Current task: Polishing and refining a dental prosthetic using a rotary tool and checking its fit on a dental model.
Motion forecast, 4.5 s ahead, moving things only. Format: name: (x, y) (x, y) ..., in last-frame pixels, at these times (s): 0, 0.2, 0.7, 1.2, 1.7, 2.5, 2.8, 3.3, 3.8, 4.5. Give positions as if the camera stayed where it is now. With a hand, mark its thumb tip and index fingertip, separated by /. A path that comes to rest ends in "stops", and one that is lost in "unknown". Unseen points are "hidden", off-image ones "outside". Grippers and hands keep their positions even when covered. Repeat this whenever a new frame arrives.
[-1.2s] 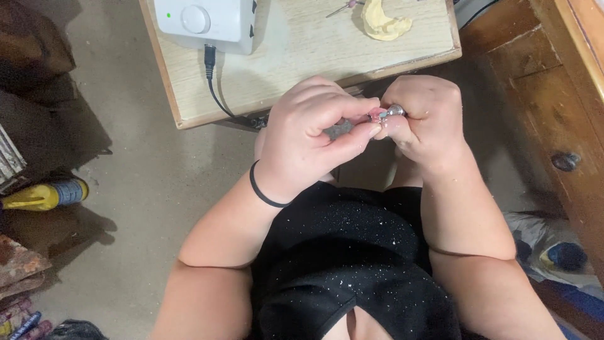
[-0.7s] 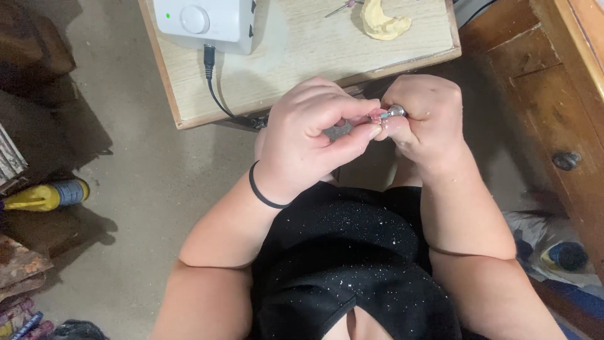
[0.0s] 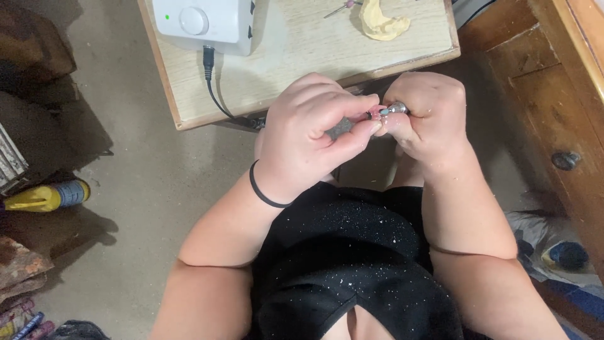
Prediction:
small pink dental prosthetic: (375, 113) (376, 113) (372, 115) (359, 109) (365, 109) (355, 99) (355, 101) (353, 98) (349, 91) (309, 96)
rotary handpiece with blue polishing tip: (399, 109) (400, 108) (394, 111) (426, 118) (418, 108) (389, 104) (386, 106) (382, 106) (387, 98) (365, 89)
left hand: (377, 120)/(375, 106) (376, 120)/(375, 106) (376, 122)/(372, 107) (354, 112)/(363, 118) (357, 107)/(366, 105) (353, 112)/(351, 94) (353, 115)/(351, 99) (351, 110)/(348, 97) (347, 102)/(345, 88) (316, 101)/(314, 88)
right hand: (376, 125)/(390, 116) (379, 125)/(389, 117) (371, 121)/(390, 121) (368, 116)/(370, 103) (367, 114)/(377, 118) (357, 119)/(384, 110) (355, 119)/(383, 111) (354, 111)/(382, 116) (358, 98)/(381, 107) (349, 90)/(340, 92)

